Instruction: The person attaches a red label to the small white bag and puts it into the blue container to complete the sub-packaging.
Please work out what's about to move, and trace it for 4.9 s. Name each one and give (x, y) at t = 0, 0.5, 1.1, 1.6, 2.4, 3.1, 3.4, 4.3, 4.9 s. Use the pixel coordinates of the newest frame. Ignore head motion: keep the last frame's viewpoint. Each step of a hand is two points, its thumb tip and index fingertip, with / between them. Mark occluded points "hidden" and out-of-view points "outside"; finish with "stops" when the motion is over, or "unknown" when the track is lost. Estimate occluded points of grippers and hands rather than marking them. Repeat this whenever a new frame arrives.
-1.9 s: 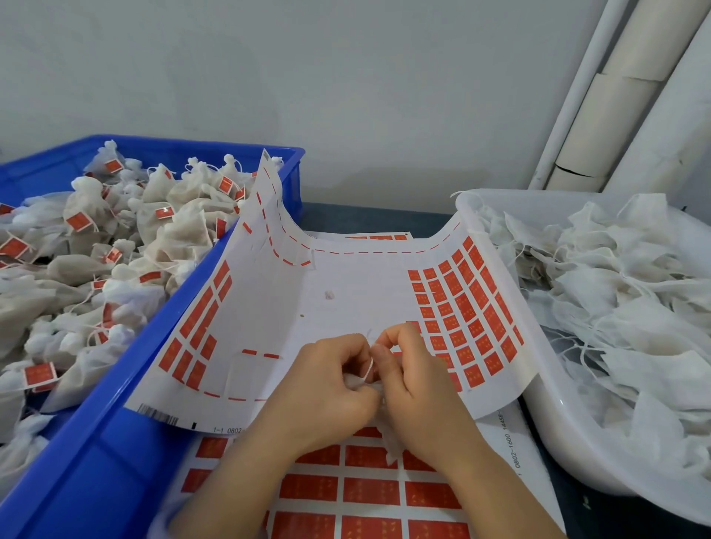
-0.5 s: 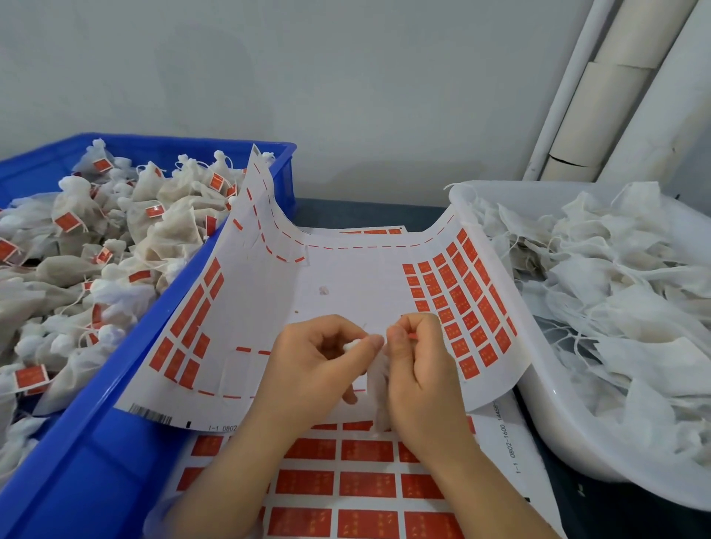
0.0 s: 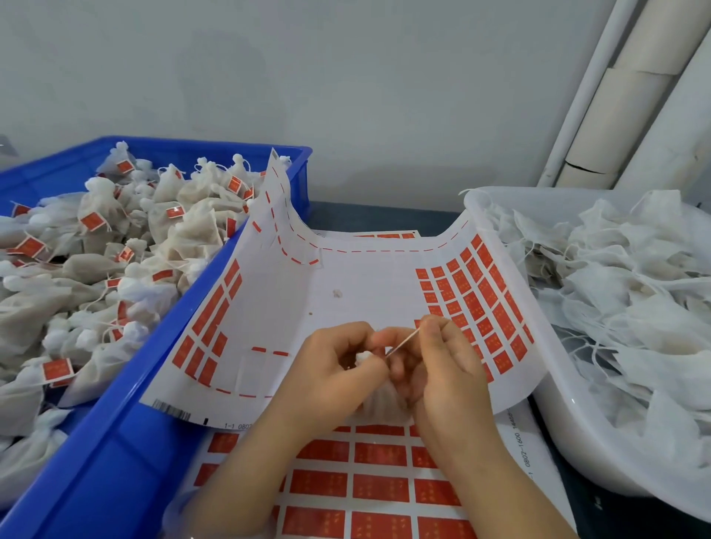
small white drawstring bag: (378, 395) (366, 425) (379, 425) (373, 435) (369, 416) (373, 423) (364, 419) (342, 382) (342, 382)
left hand: (385, 351)/(389, 370) (375, 371)/(369, 391) (409, 374)/(411, 382) (388, 375)/(385, 389) (406, 376)/(407, 383) (380, 375)/(385, 391) (389, 368)/(384, 383) (337, 316)/(345, 322) (340, 318)/(349, 326)
right hand: (423, 313)/(395, 329) (401, 326)/(410, 367) (419, 321)/(427, 361) (410, 317)/(413, 349) (380, 349)/(402, 394) (366, 351)/(403, 397) (366, 344)/(398, 393) (388, 361)/(388, 360) (387, 352)/(371, 344)

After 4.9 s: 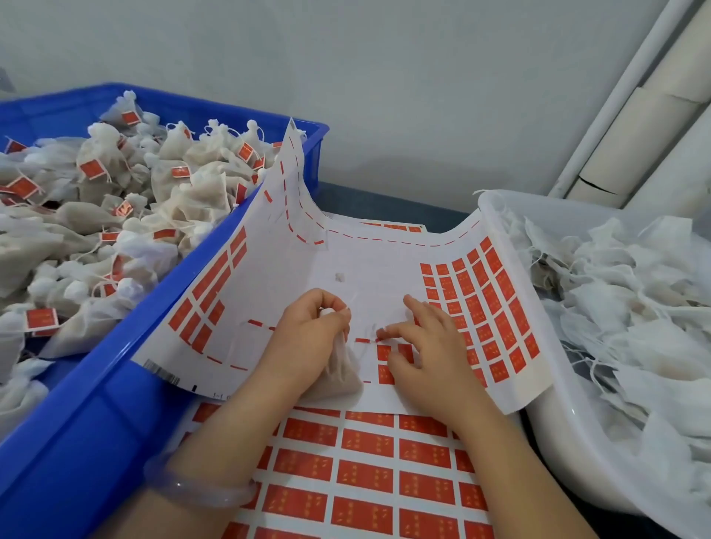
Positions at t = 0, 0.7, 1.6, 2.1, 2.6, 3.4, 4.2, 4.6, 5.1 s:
small white drawstring bag: (336, 367) (335, 366) (339, 368) (338, 366) (338, 366) (340, 366) (341, 369) (340, 371) (330, 345)
red label: (384, 365) (384, 365) (384, 365) (384, 365) (384, 365) (384, 365) (391, 360) (395, 351) (464, 295)
left hand: (341, 302)/(349, 311) (342, 304)/(349, 311) (342, 308)/(350, 316) (343, 306)/(351, 318) (342, 306)/(352, 318) (343, 306)/(353, 315) (348, 313)/(355, 320) (348, 312)/(355, 321) (338, 288)/(344, 293)
right hand: (382, 342)/(367, 333) (378, 345)/(367, 332) (371, 345)/(373, 342) (374, 346)/(377, 340) (379, 349)/(371, 341) (383, 339)/(379, 340) (384, 334)/(382, 336) (391, 327)/(386, 331) (469, 296)/(461, 282)

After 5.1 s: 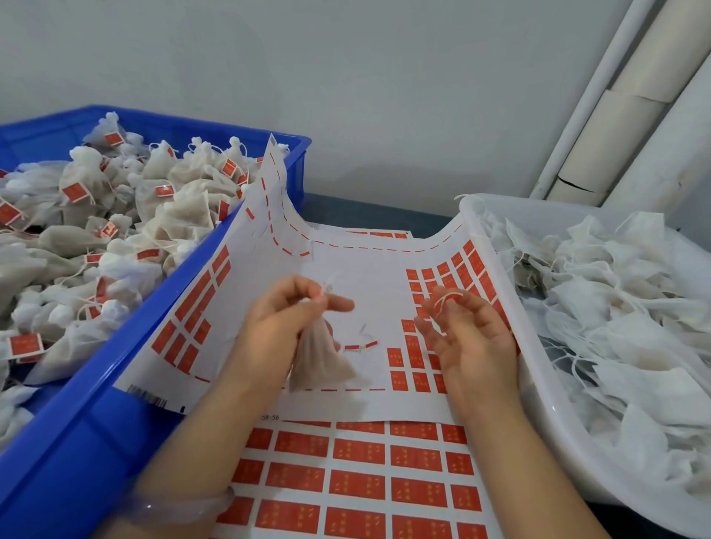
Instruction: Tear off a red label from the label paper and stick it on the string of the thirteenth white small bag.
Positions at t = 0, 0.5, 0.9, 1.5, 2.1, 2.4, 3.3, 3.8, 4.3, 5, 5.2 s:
small white drawstring bag: (318, 356) (314, 354) (330, 380) (333, 384) (331, 372) (333, 373) (351, 392) (353, 398) (356, 399) (356, 392) (354, 388)
red label: (446, 299) (386, 303) (432, 307) (398, 309) (390, 309) (387, 313) (379, 326) (379, 333) (380, 332) (379, 324) (375, 323)
left hand: (324, 298)/(329, 303) (315, 292)/(319, 298) (346, 313)/(350, 321) (350, 319)/(356, 323) (338, 320)/(334, 319) (336, 327)/(342, 319) (387, 340)/(391, 311) (387, 351)/(396, 308) (388, 352)/(398, 307) (384, 335)/(392, 321) (373, 330)/(383, 323)
right hand: (452, 299)/(444, 287) (393, 292)/(386, 288) (430, 293)/(420, 284) (406, 319)/(403, 303) (404, 319)/(400, 301) (399, 322)/(390, 314) (386, 335)/(374, 328) (379, 329)/(376, 333) (380, 329)/(383, 331) (378, 325)/(388, 328) (384, 328)/(386, 325)

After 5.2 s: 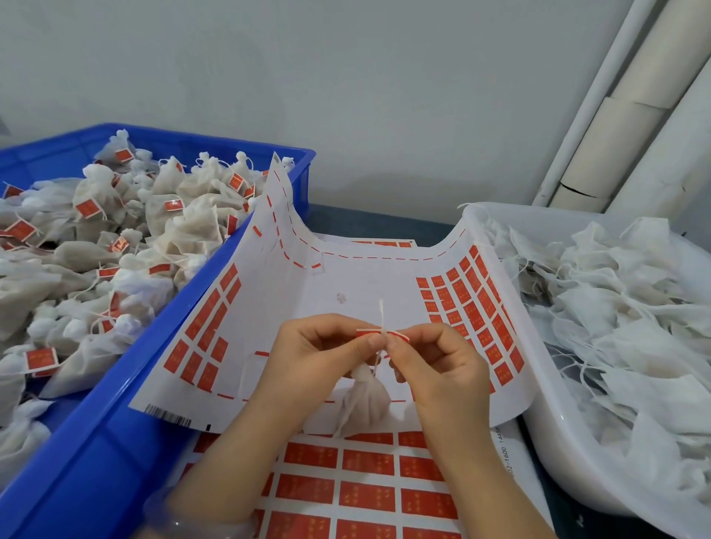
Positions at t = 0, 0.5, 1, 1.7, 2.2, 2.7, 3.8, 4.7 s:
left hand: (380, 341)/(390, 335) (375, 346)/(395, 350) (382, 349)/(397, 329) (383, 345)/(399, 332) (386, 348)/(406, 330) (378, 341)/(389, 327) (374, 338)/(380, 325) (372, 335)/(382, 328)
right hand: (391, 339)/(392, 336) (400, 337)/(371, 330) (398, 340)/(375, 329) (396, 342)/(378, 327) (391, 345)/(376, 333) (406, 333)/(376, 328) (390, 340)/(384, 324) (383, 334)/(373, 324)

